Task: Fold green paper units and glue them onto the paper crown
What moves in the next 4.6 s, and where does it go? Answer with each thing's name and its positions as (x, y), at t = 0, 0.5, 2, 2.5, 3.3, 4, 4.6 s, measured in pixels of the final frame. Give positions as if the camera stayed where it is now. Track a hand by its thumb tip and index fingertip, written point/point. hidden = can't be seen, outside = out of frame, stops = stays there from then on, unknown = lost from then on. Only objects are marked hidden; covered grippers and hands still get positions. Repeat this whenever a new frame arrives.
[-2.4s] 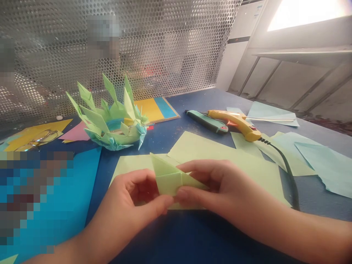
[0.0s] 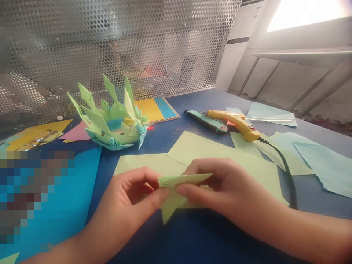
folded light green origami unit: (175, 191) (170, 195) (166, 192) (168, 184) (172, 192) (178, 186) (179, 190)
left hand: (174, 190)/(169, 196) (171, 183)/(172, 189) (171, 193)/(168, 194) (181, 204)/(172, 176) (177, 199)/(168, 168) (173, 192)/(177, 171) (172, 193)/(174, 187)
right hand: (170, 199)/(183, 193) (175, 188)/(170, 179) (170, 216)/(180, 205) (169, 201)/(189, 204) (166, 207)/(190, 205) (165, 218)/(180, 195) (186, 193)/(195, 200)

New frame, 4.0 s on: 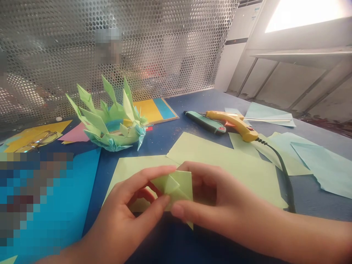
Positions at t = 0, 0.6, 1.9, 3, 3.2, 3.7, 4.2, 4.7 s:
folded light green origami unit: (176, 188) (177, 191) (175, 188) (186, 205) (185, 202) (182, 198) (180, 191) (174, 183)
left hand: (172, 194)/(175, 172) (170, 194)/(172, 188) (176, 194)/(165, 199) (184, 208)/(180, 224) (184, 209)/(183, 216) (182, 201)/(180, 211) (178, 192)/(178, 202) (166, 177)/(164, 186)
right hand: (163, 219)/(178, 197) (184, 194)/(194, 201) (175, 192)/(183, 207) (199, 211)/(166, 204) (197, 209)/(166, 200) (188, 202)/(167, 193) (189, 195)/(166, 171) (177, 198)/(162, 163)

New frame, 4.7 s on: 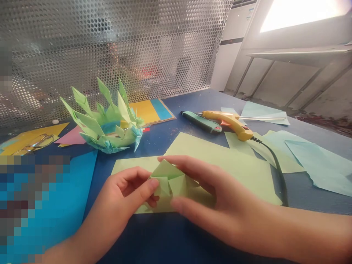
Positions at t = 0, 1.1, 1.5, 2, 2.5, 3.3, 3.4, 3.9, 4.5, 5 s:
folded light green origami unit: (169, 183) (169, 187) (172, 185) (172, 188) (173, 186) (172, 195) (172, 196) (169, 195) (157, 189) (158, 186)
left hand: (161, 177)/(160, 187) (167, 193)/(158, 205) (168, 194)/(162, 208) (173, 197)/(167, 207) (169, 191)/(166, 208) (169, 193)/(154, 217) (174, 197)/(156, 221) (180, 206)/(170, 226) (167, 191)/(164, 202) (170, 192)/(170, 200)
right hand: (172, 199)/(157, 164) (169, 189)/(165, 200) (167, 195)/(162, 195) (168, 190)/(166, 201) (166, 190)/(168, 199) (158, 201)/(170, 208) (159, 200)/(174, 207) (165, 201)/(176, 211) (169, 197)/(172, 200) (175, 187)/(175, 195)

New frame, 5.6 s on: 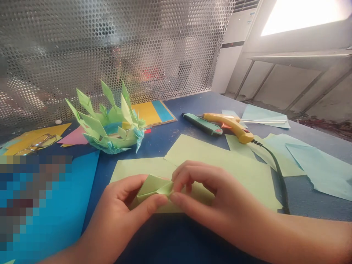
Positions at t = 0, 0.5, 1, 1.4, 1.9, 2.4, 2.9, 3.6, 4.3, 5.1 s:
folded light green origami unit: (157, 188) (158, 192) (158, 198) (170, 188) (170, 195) (173, 199) (176, 204) (168, 207) (168, 190) (165, 194)
left hand: (166, 193)/(162, 200) (164, 193)/(156, 215) (173, 202)/(169, 202) (167, 198)/(169, 186) (172, 213)/(165, 184) (163, 195)/(169, 190) (162, 196)/(172, 191) (169, 201)/(149, 153) (170, 195)/(161, 164) (172, 198)/(180, 197)
right hand: (175, 195)/(183, 203) (174, 195)/(187, 202) (177, 212)/(165, 184) (170, 197)/(163, 171) (173, 195)/(174, 193) (177, 196)/(182, 206) (175, 202)/(167, 180) (169, 203)/(153, 183) (172, 193)/(183, 195) (175, 190)/(169, 192)

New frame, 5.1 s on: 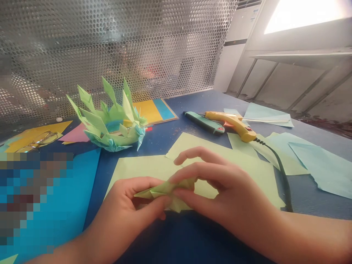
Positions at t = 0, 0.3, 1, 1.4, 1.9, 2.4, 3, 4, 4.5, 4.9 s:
folded light green origami unit: (167, 191) (165, 199) (171, 202) (173, 203) (173, 193) (170, 182) (163, 184) (170, 203) (168, 199) (170, 202)
left hand: (175, 195)/(182, 194) (178, 207)/(183, 201) (170, 207)/(176, 171) (169, 201)/(167, 163) (169, 186)/(149, 148) (162, 185)/(165, 160) (165, 183)/(164, 169) (176, 201)/(164, 194) (165, 188)/(152, 193) (168, 187)/(154, 198)
right hand: (177, 188)/(171, 189) (180, 195)/(177, 210) (174, 204)/(180, 194) (179, 203)/(174, 192) (181, 199)/(176, 186) (187, 185)/(179, 201) (174, 186)/(178, 196) (184, 197)/(185, 201) (171, 198)/(183, 199) (177, 194)/(193, 206)

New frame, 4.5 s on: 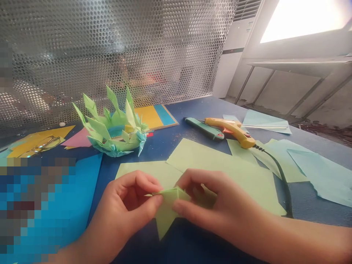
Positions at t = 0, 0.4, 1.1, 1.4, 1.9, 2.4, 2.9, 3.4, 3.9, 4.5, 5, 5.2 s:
folded light green origami unit: (169, 205) (171, 209) (177, 219) (177, 214) (168, 194) (175, 199) (171, 207) (167, 208) (168, 207) (171, 212) (171, 208) (170, 211)
left hand: (165, 194)/(153, 199) (168, 194)/(155, 204) (173, 201)/(150, 214) (169, 201)/(150, 213) (166, 190)/(164, 178) (178, 202)/(183, 198) (174, 203)/(182, 208) (175, 207)/(169, 221) (175, 203)/(175, 219) (177, 204)/(171, 228) (174, 195)/(182, 214) (175, 197)/(183, 212)
right hand: (171, 205)/(183, 206) (178, 201)/(193, 213) (175, 207)/(182, 216) (177, 201)/(173, 206) (185, 198)/(171, 186) (178, 202)/(184, 195) (189, 211)/(174, 218) (180, 242)/(170, 230) (170, 209)/(185, 211) (175, 210)/(176, 192) (175, 204)/(173, 180) (175, 209)/(173, 183)

